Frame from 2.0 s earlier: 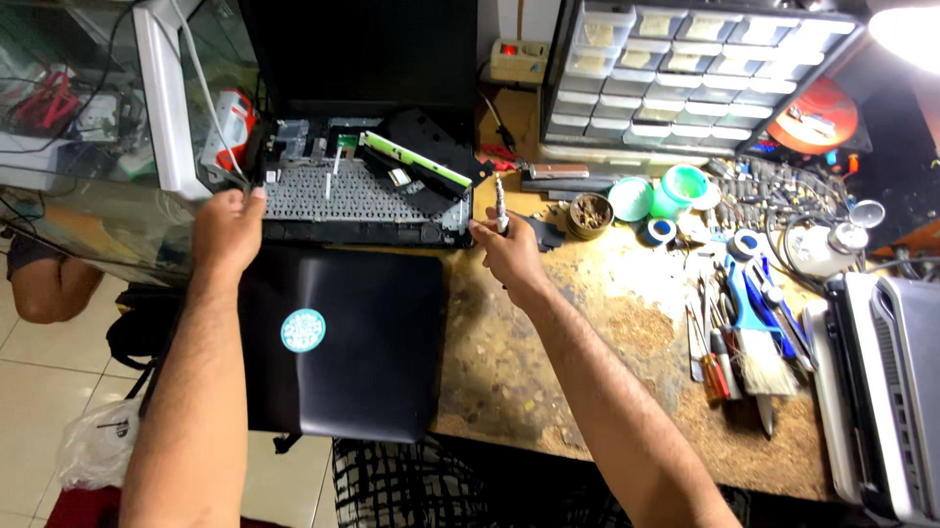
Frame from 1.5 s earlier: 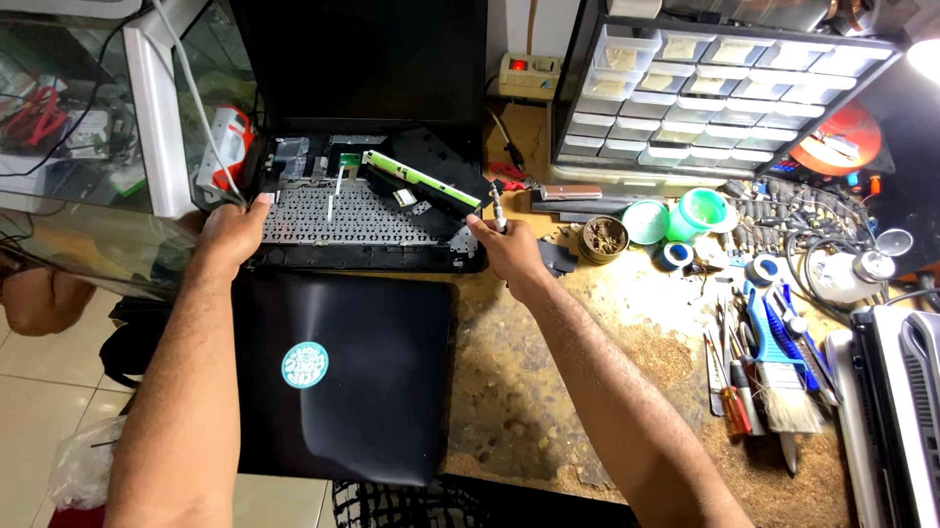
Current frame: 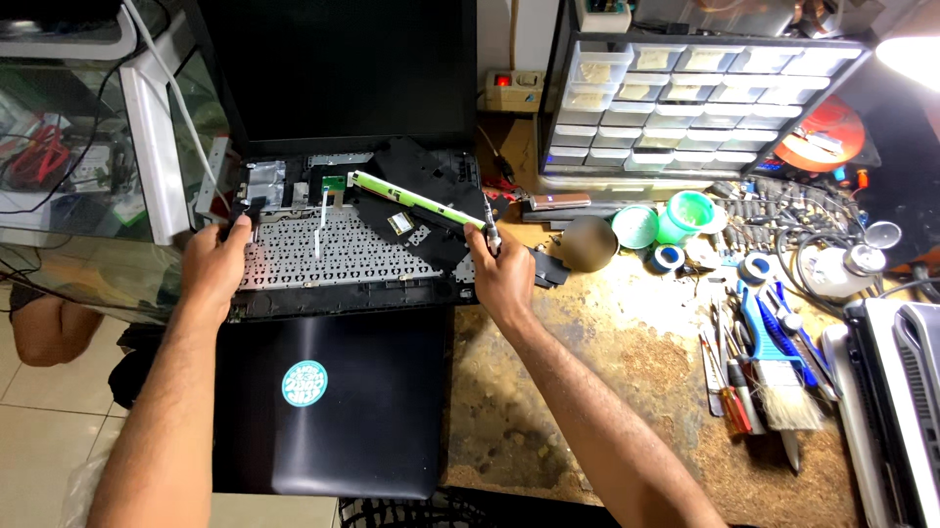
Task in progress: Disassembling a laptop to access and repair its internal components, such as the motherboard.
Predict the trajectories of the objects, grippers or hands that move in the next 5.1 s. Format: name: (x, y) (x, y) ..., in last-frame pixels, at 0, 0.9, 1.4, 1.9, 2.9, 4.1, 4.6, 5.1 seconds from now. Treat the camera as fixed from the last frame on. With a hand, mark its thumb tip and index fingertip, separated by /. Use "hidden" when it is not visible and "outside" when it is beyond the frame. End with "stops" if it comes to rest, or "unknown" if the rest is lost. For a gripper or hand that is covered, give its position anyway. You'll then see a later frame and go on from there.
open black laptop: (357, 157) (553, 345) (595, 352) (600, 344) (593, 336) stops
silver and black precision screwdriver: (491, 229) (732, 462) (755, 462) (782, 465) (719, 444) (742, 427) (757, 406) (796, 421)
green and black laptop battery: (419, 204) (419, 204) (419, 204) (419, 204) (649, 403) (302, 325) (291, 346) (311, 373)
black plastic insulating sheet: (423, 198) (423, 198) (423, 198) (423, 198) (423, 198) (423, 198) (659, 402) (680, 401)
left hand: (241, 221)/(247, 242) (420, 424)/(417, 419) (495, 433)/(471, 412) (483, 424)/(441, 381) outside/(529, 481) (323, 362)/(304, 331) (305, 370)/(287, 347) (606, 498)/(597, 435)
right hand: (465, 229)/(481, 263) (701, 456)/(689, 479) (729, 459)/(709, 466) (731, 454)/(732, 458) (690, 451)/(707, 415) (707, 429)/(732, 398) (732, 418)/(744, 411) (753, 429)/(752, 428)

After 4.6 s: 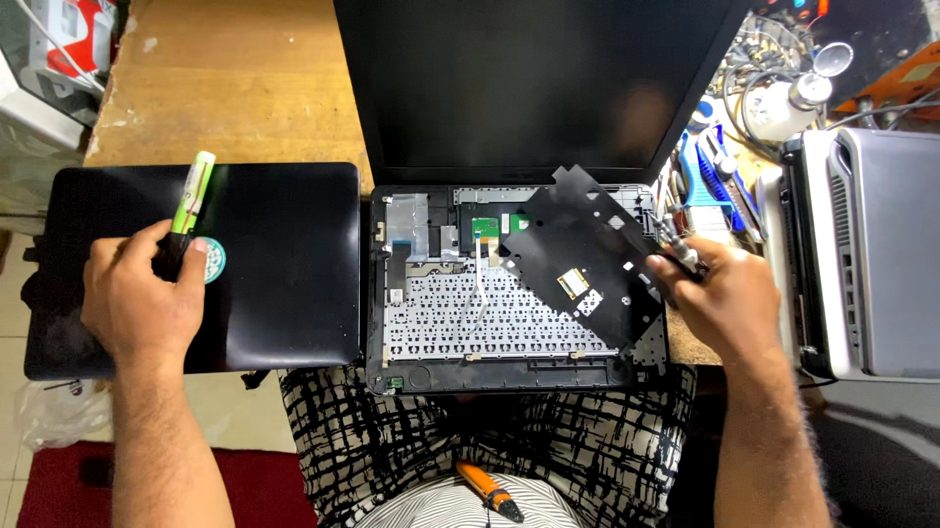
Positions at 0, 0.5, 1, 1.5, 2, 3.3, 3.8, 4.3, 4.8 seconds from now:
silver and black precision screwdriver: (679, 252) (711, 259) (719, 291) (680, 306) (679, 311) (676, 237) (675, 314) (680, 308) (688, 317)
black plastic insulating sheet: (587, 261) (603, 252) (610, 263) (331, 237) (271, 266) (268, 258) stops
small wireless card with white label: (573, 282) (573, 282) (567, 297) (281, 261) (220, 272) (240, 260) stops
left hand: (197, 249)/(170, 224) (511, 334)/(510, 283) (569, 309)/(573, 293) (292, 276)/(274, 246) (223, 285)/(205, 267) (354, 323)/(378, 308) (356, 330)/(375, 328) (337, 330)/(353, 325) (387, 380)/(368, 330)
right hand: (653, 265)/(667, 260) (670, 271)/(671, 272) (669, 298)/(674, 289) (628, 315)/(623, 289) (642, 326)/(644, 302) (652, 230)/(684, 233) (658, 303)/(671, 287) (658, 296)/(669, 288) (655, 317)/(663, 295)

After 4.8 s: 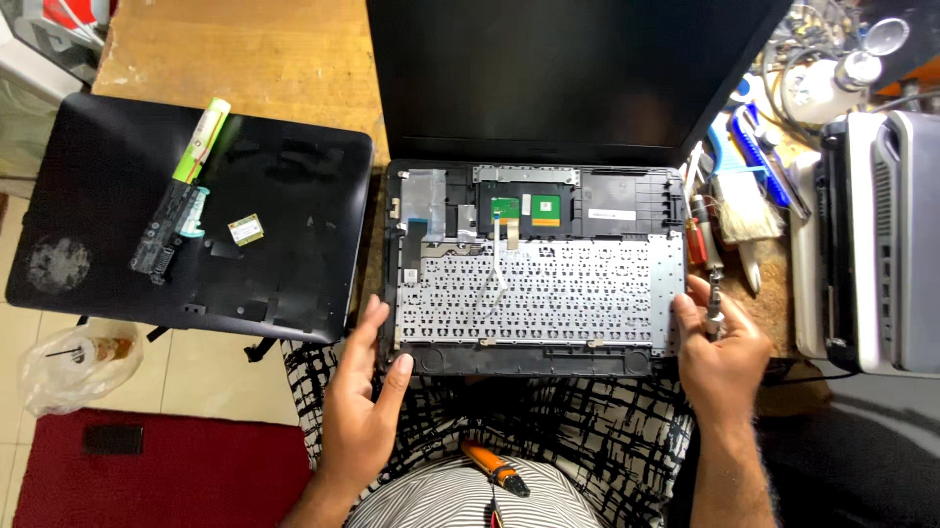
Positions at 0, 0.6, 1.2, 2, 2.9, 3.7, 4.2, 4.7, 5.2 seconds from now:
silver and black precision screwdriver: (714, 305) (698, 310) (714, 305) (782, 297) (729, 302) (723, 305) (714, 289) (698, 251) (581, 117)
laptop keyboard palmrest panel: (536, 270) (531, 274) (521, 290) (322, 134) (190, 87) (211, 83) stops
left hand: (405, 360)/(385, 308) (408, 360)/(383, 307) (382, 328)/(375, 285) (122, 285)/(78, 254) (117, 178)/(88, 150) (123, 189)/(85, 169) (411, 314)/(408, 283) (463, 321)/(462, 296) (435, 177)/(444, 167)
right hand: (679, 303)/(688, 281) (664, 302)/(679, 277) (665, 306)/(675, 279) (745, 300)/(730, 282) (696, 306)/(686, 285) (683, 310)/(689, 283) (689, 304)/(710, 275) (692, 267)/(724, 254) (567, 125)/(606, 81)

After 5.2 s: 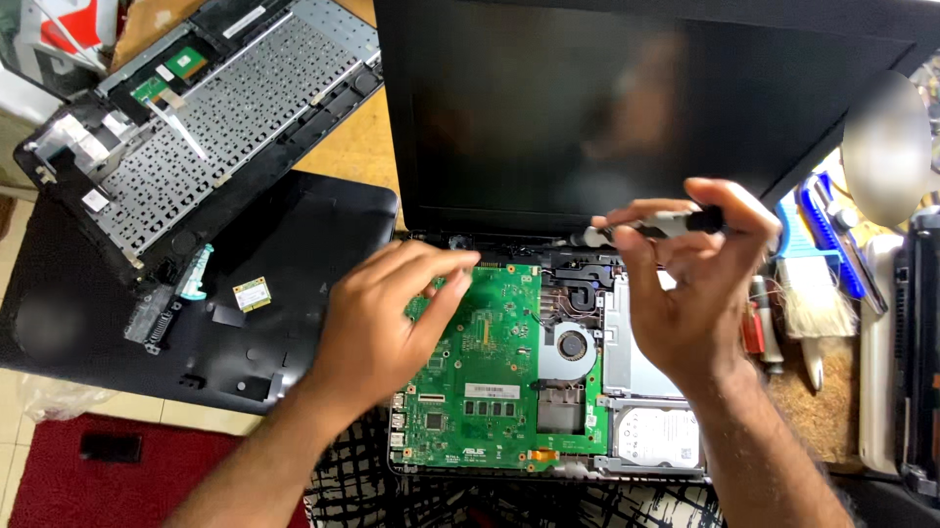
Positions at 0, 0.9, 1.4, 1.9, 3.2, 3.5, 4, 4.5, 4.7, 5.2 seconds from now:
silver and black precision screwdriver: (651, 227) (612, 217) (637, 216) (687, 223) (506, 208) (463, 226) (441, 235) (440, 245) (432, 248) hidden
left hand: (467, 280)/(476, 262) (508, 258)/(512, 244) (521, 244)/(524, 244) (493, 221)/(479, 239) (395, 269)/(437, 242) (392, 276)/(427, 247) stops
right hand: (629, 227)/(692, 197) (586, 223)/(632, 189) (617, 210)/(682, 183) (675, 209)/(752, 185) (480, 230)/(517, 183) (442, 247)/(459, 201) (430, 256)/(427, 222) (426, 269)/(423, 235) (419, 264)/(416, 241) (445, 245)/(400, 249)

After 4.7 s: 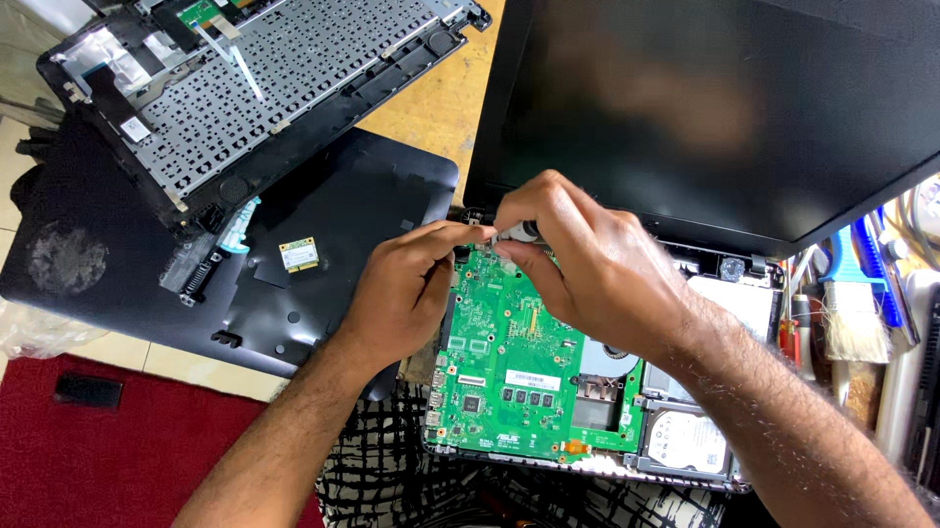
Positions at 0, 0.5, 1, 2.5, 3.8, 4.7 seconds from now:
silver and black precision screwdriver: (521, 230) hidden hidden hidden (773, 283) (777, 340)
left hand: (450, 257)/(491, 229) (450, 255)/(490, 231) (447, 251)/(474, 222) (488, 266)/(476, 291) (513, 285)/(520, 273) (605, 313)/(608, 279)
right hand: (504, 245)/(504, 220) (529, 228)/(481, 226) (478, 215)/(502, 224) (543, 237)/(439, 193) (723, 275)/(744, 268) (741, 334)/(772, 332)

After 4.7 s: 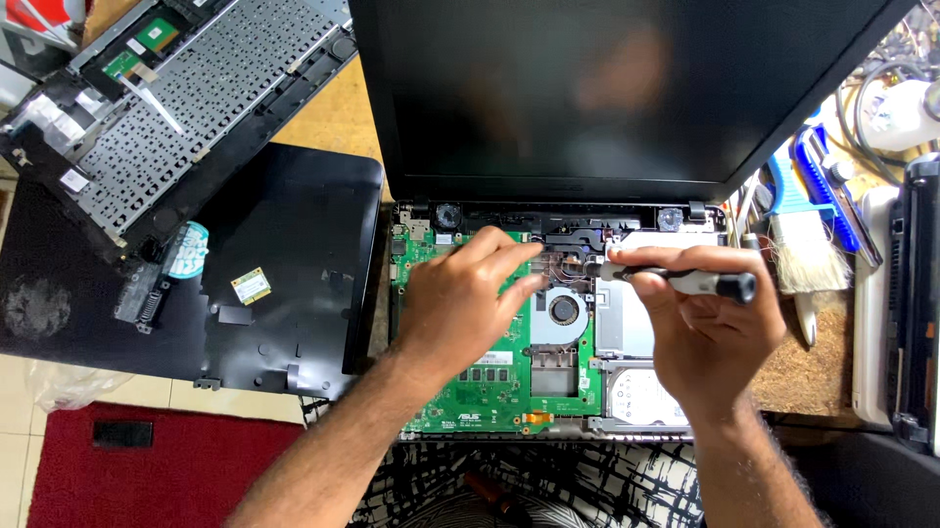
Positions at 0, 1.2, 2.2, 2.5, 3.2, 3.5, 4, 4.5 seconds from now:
silver and black precision screwdriver: (676, 279) (649, 285) (667, 263) (704, 276) (752, 289) (767, 293) (794, 356) (753, 360)
left hand: (541, 283)/(538, 249) (536, 261)/(534, 260) (537, 255)/(546, 257) (552, 251)/(562, 237) (553, 252)/(553, 246) (528, 255)/(531, 251) (232, 276)/(248, 264) (263, 304)/(246, 285)
right hand: (641, 279)/(672, 271) (615, 275)/(638, 276) (658, 247)/(671, 249) (722, 261)/(726, 262) (754, 279)/(772, 280) (781, 287)/(798, 285) (828, 333)/(805, 303) (759, 350)/(746, 314)

